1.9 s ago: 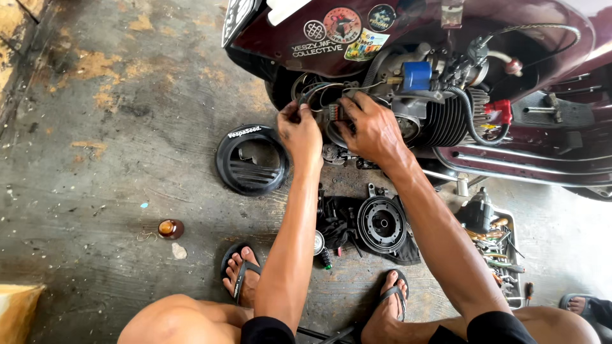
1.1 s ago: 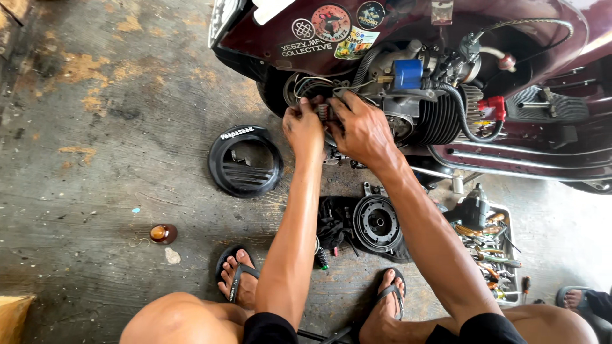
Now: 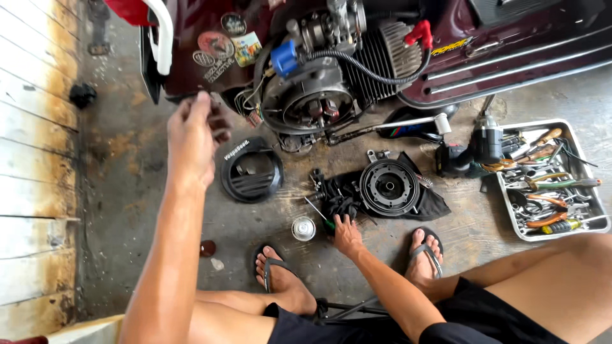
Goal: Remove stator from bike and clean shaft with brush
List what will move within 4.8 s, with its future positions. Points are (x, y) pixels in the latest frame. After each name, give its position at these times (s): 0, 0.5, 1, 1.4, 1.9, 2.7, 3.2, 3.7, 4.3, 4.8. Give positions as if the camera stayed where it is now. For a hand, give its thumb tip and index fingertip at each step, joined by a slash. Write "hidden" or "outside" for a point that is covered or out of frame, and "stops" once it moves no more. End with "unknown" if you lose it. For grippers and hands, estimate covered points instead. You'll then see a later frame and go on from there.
green and black screwdriver: (327, 223) (329, 187) (308, 165) (307, 163) (308, 161) (307, 163) (308, 151) (308, 163) stops
left hand: (204, 97)/(214, 106) (293, 145)/(298, 154) (305, 131)/(300, 127) (308, 130)/(299, 125) (310, 130)/(302, 124) (304, 129)/(305, 125) (306, 132)/(320, 157) (310, 135)/(308, 140) (310, 130)/(305, 133) (309, 129)/(312, 131)
right hand: (328, 238)/(336, 215) (331, 196)/(329, 188) (317, 170)/(310, 178) (315, 169)/(309, 176) (317, 168)/(309, 173) (319, 159)/(302, 176) (323, 170)/(315, 184) (321, 165)/(313, 174) (310, 164)/(310, 173) (308, 160)/(301, 172)

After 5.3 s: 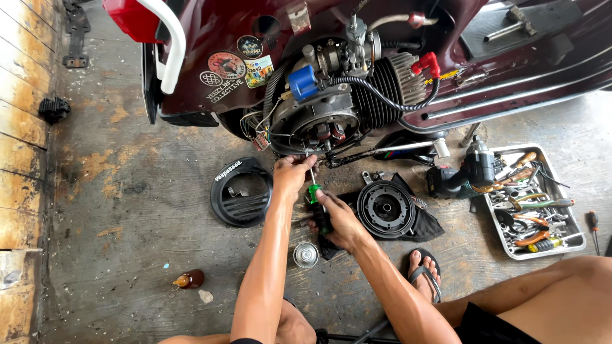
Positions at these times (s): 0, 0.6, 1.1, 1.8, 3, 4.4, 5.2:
green and black screwdriver: (315, 193) (314, 192) (316, 193) (316, 193) (321, 196) (347, 212) (354, 181)
left hand: (317, 156)/(313, 158) (315, 159)/(312, 162) (316, 155)/(311, 155) (300, 150)/(303, 156) (305, 142)/(305, 148) (298, 201)/(295, 205) (319, 147)/(322, 157)
right hand: (315, 191)/(313, 195) (310, 191)/(308, 196) (309, 172)/(306, 181) (298, 172)/(304, 181) (310, 174)/(314, 180) (339, 212)/(345, 214) (350, 159)/(346, 156)

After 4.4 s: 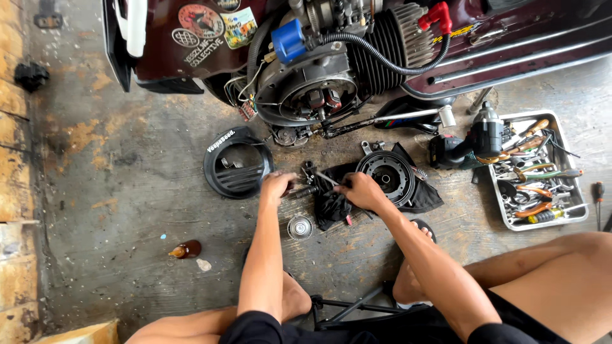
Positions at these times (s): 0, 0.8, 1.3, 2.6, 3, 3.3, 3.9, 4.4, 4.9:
green and black screwdriver: (343, 188) (349, 158) (350, 153) (352, 151) (353, 151) (356, 152) (345, 152) (351, 152) (351, 153)
left hand: (293, 176)/(290, 181) (312, 121)/(316, 130) (346, 105)/(344, 109) (339, 103)/(351, 108) (338, 107)/(343, 109) (347, 109)/(342, 116) (344, 105)/(341, 109) (343, 105)/(346, 111) (338, 106)/(345, 108)
right hand: (335, 189)/(341, 191) (345, 134)/(341, 131) (345, 130)/(340, 126) (343, 161)/(360, 166) (345, 169)/(362, 159) (349, 161)/(365, 156) (350, 148)/(344, 160) (350, 156)/(348, 159) (357, 152)/(346, 165)

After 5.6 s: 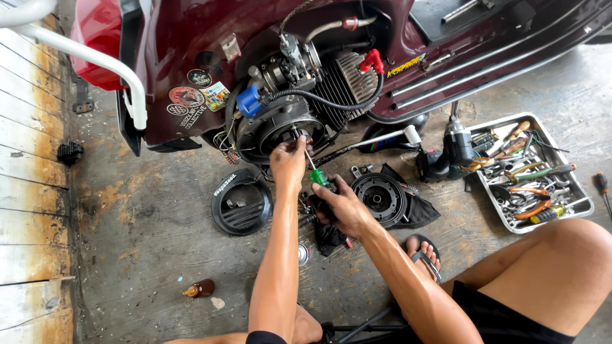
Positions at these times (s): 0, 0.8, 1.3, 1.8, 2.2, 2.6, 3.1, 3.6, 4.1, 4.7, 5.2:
green and black screwdriver: (318, 178) (318, 181) (324, 176) (333, 202) (345, 216) (349, 209) (351, 194) (330, 187) (329, 187) (330, 185) (339, 180)
left hand: (302, 136)/(303, 143) (305, 142)/(293, 129) (303, 132)/(294, 132) (290, 158)/(287, 164) (288, 218)/(283, 218) (293, 216)/(290, 215) (301, 183)/(306, 186) (316, 157)/(314, 154) (317, 154)/(314, 152) (317, 152)/(314, 152) (322, 149)/(320, 150)
right hand: (315, 187)/(319, 184) (315, 196)/(322, 178) (316, 199)/(327, 180) (338, 223)/(342, 201) (347, 230)/(350, 215) (350, 218)/(354, 206) (358, 200)/(352, 196) (336, 189)/(329, 192) (335, 189)/(327, 193) (337, 188)/(328, 192) (346, 178)/(336, 185)

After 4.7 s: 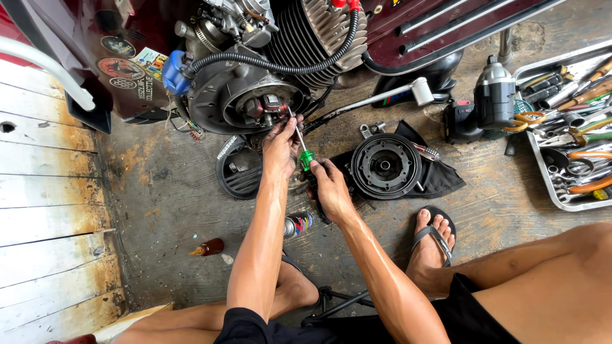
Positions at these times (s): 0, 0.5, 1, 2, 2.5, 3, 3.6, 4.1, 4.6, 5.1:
green and black screwdriver: (307, 159) (312, 155) (305, 156) (306, 158) (307, 159) (310, 158) (310, 154) (314, 155) (336, 168) (349, 178)
left hand: (296, 117)/(294, 116) (297, 115)/(298, 115) (305, 124)/(316, 146) (298, 124)/(299, 131) (297, 120)/(302, 121) (299, 114)/(304, 123) (292, 107)/(293, 108) (292, 113)/(291, 112) (296, 109)/(296, 108) (285, 162)/(284, 156)
right hand: (314, 162)/(306, 167) (320, 152)/(308, 161) (313, 156)/(306, 176) (307, 157)/(307, 162) (308, 159)/(308, 165) (301, 169)/(306, 165) (302, 168)/(313, 159) (314, 175)/(327, 157) (333, 187)/(345, 165) (346, 194)/(354, 180)

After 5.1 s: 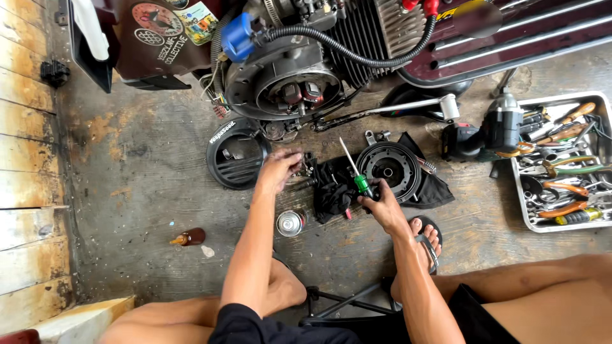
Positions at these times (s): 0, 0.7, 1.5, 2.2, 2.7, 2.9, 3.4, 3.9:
green and black screwdriver: (361, 182) (348, 205) (350, 183) (350, 94) (340, 80) (327, 73) (361, 175) (346, 218)
stator plate with coils: (299, 95) (299, 95) (295, 92) (298, 89) (298, 87) (302, 95) (298, 101) (283, 121)
left hand: (300, 156)/(298, 150) (297, 176)/(293, 172) (263, 80)/(290, 101) (272, 71)/(297, 88) (271, 69)/(295, 90) (279, 74)/(299, 97) (276, 80)/(280, 106) (271, 92)/(284, 115)
right hand: (359, 197)/(366, 184) (344, 217)/(354, 203) (343, 200)/(353, 175) (367, 119)/(357, 93) (352, 107)/(347, 84) (345, 94)/(332, 71) (370, 192)/(380, 171) (341, 206)/(350, 190)

